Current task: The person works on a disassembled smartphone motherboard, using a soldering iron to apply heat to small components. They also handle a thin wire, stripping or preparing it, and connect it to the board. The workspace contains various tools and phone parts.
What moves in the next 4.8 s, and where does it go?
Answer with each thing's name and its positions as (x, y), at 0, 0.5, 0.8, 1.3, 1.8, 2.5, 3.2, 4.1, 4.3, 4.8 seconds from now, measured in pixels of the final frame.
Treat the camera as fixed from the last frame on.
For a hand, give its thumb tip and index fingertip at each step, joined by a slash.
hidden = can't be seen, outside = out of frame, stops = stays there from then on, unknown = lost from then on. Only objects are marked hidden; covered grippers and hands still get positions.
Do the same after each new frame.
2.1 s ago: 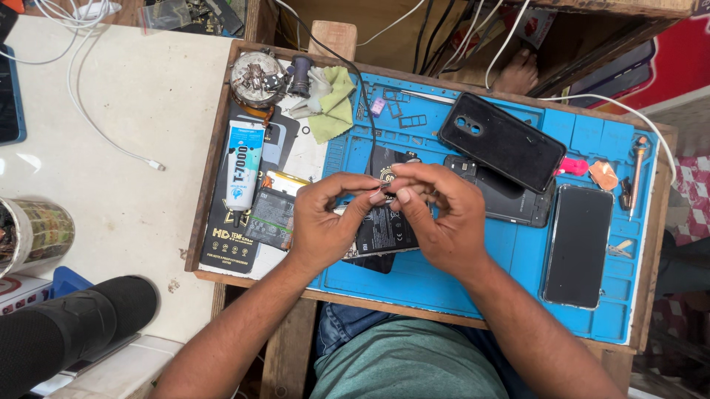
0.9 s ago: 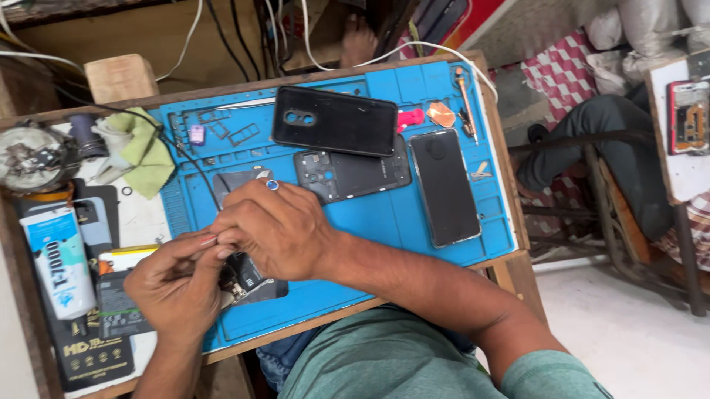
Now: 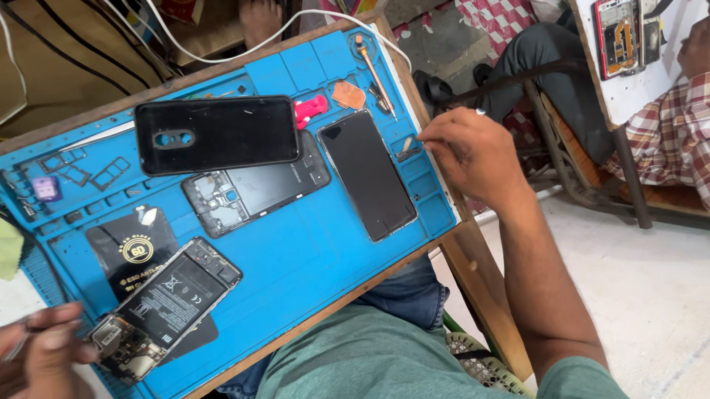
thin black cable: (40, 249) hidden hidden hidden (36, 91) (13, 121) outside outside outside outside
small metal blade: (409, 154) (420, 146) (428, 140) (440, 130) (445, 130) (422, 130) (413, 127) (330, 151) (243, 170) (63, 157)
left hand: (69, 323)/(59, 322) (29, 280)/(23, 278) (15, 256)/(12, 254) (17, 215)/(15, 213) (54, 169)/(42, 168) outside outside (17, 169)/(28, 160) (18, 166)/(29, 158) (14, 176)/(23, 166)
right hand: (425, 144)/(422, 133) (408, 158)/(397, 150) (407, 162)/(402, 156) (450, 128)/(453, 121) (464, 125)/(460, 116) (435, 134)/(439, 126) (424, 138)/(428, 127) (332, 156)/(326, 149) (231, 176)/(220, 168) (56, 159)/(37, 148)

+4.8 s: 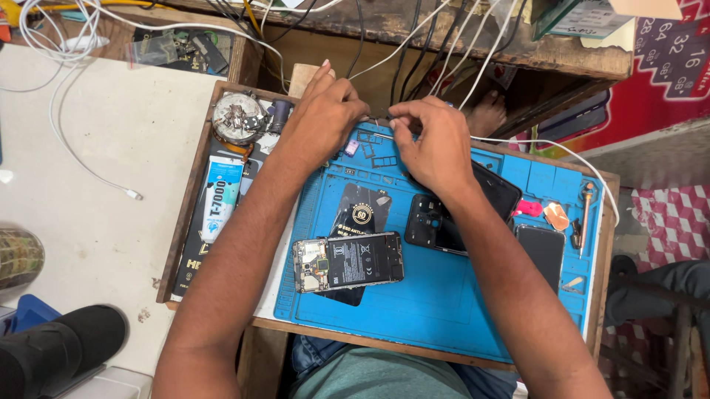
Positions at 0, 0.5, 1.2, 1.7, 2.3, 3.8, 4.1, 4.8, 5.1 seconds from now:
thin black cable: (361, 44) (359, 49) (359, 48) (360, 50) (359, 49) hidden hidden (339, 153) (347, 150)
small metal blade: (380, 121) (375, 120) (370, 118) (371, 119) (393, 108) (598, 278) (588, 274) (573, 286) (573, 286)
right hand: (397, 123)/(395, 111) (388, 126)/(387, 118) (383, 128)/(383, 122) (381, 126)/(383, 121) (405, 115)/(404, 110) (606, 288)/(610, 284) (599, 292)/(608, 285) (360, 240)/(363, 217) (377, 235)/(381, 227)

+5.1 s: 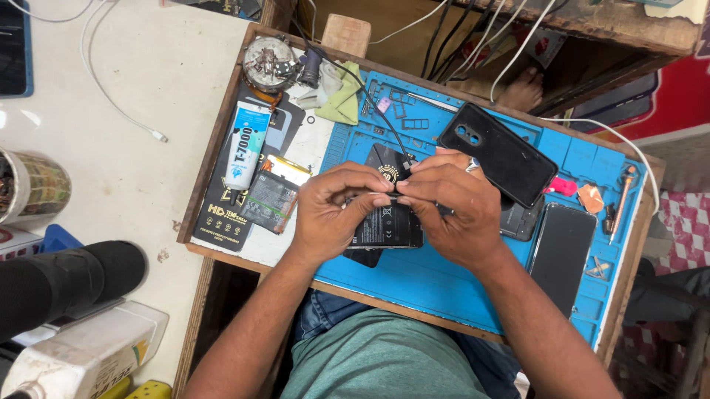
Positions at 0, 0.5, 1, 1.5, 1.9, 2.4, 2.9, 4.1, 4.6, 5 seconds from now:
thin black cable: (377, 109) (372, 111) (370, 109) (367, 113) (360, 117) (371, 108) (380, 109) (385, 105) (375, 109) (378, 106)
left hand: (384, 201)/(382, 188) (376, 180)/(385, 177) (389, 191)/(387, 171) (387, 189)/(387, 175) (385, 185)/(387, 175) (388, 194)/(390, 182) (384, 199)/(389, 183) (374, 198)/(384, 192) (379, 198)/(383, 195) (379, 202)/(382, 199)
right hand: (398, 199)/(403, 191) (407, 191)/(412, 183) (412, 184)/(416, 174) (409, 184)/(407, 180) (407, 183)/(407, 180) (397, 190)/(400, 178) (402, 189)/(406, 183) (407, 187)/(400, 193) (400, 191)/(394, 197) (387, 199)/(391, 197)

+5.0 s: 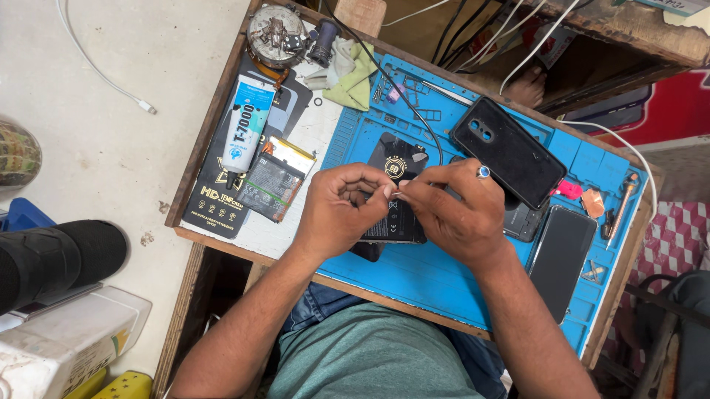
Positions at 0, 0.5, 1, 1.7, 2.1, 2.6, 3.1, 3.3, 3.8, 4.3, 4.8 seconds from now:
thin black cable: (397, 90) (444, 90) (412, 84) (411, 88) (412, 84) (404, 93) (389, 92) (394, 90) (414, 85) stops
left hand: (389, 193)/(391, 190) (361, 178)/(362, 170) (410, 188)/(413, 171) (418, 185)/(422, 169) (416, 187)/(420, 172) (409, 176)/(416, 173) (409, 174)/(415, 174) (406, 174)/(414, 172) (403, 178)/(410, 172) (404, 182)/(409, 179) (401, 175)/(404, 173)
right hand: (400, 191)/(405, 189) (446, 176)/(458, 175) (434, 178)/(441, 168) (429, 178)/(434, 170) (426, 178)/(432, 170) (425, 182)/(427, 176) (431, 178)/(426, 180) (427, 181)/(424, 178) (418, 183)/(423, 176) (418, 183)/(427, 177) (424, 195)/(435, 180)

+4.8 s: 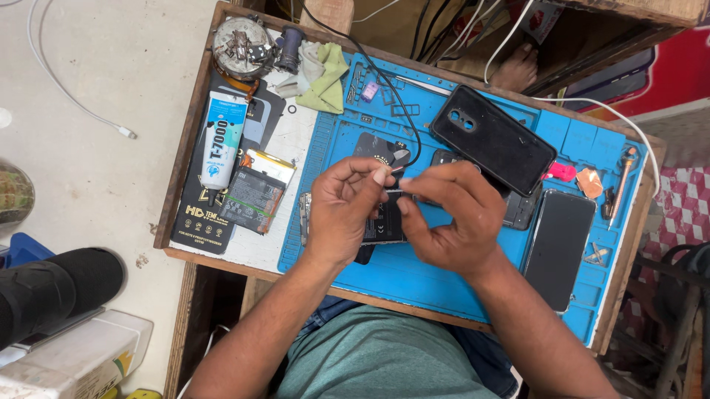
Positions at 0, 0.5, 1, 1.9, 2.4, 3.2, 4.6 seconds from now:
left hand: (382, 174)/(385, 172) (391, 187)/(395, 180) (396, 188)/(396, 178) (398, 190)/(397, 176) (392, 183)/(394, 175) (387, 184)/(390, 172) (386, 190)/(388, 181)
right hand: (401, 192)/(409, 177) (399, 190)/(406, 181) (403, 187)/(406, 173) (402, 180)/(403, 174) (408, 174)/(403, 165) (399, 172)/(401, 163) (398, 192)/(395, 173)

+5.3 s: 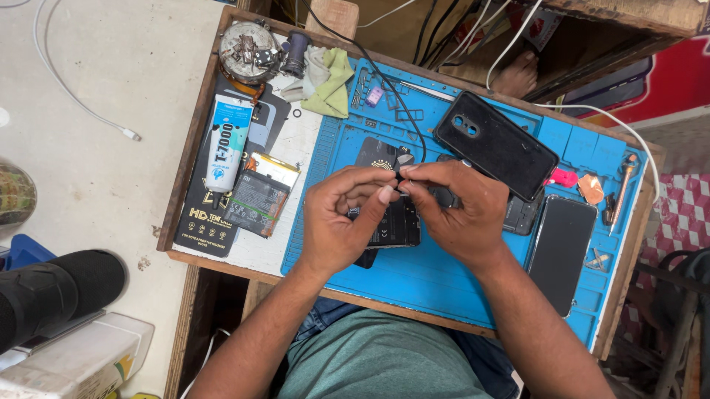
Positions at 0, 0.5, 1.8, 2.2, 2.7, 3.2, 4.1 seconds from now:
left hand: (388, 192)/(390, 173) (389, 195)/(392, 186) (395, 193)/(392, 178) (388, 191)/(390, 181) (387, 191)/(390, 183) (400, 202)/(396, 193) (399, 203)/(393, 192)
right hand: (402, 184)/(411, 172) (401, 184)/(408, 179) (405, 186)/(405, 176) (401, 189)/(401, 177) (399, 191)/(400, 181) (405, 193)/(408, 183) (402, 193)/(404, 185)

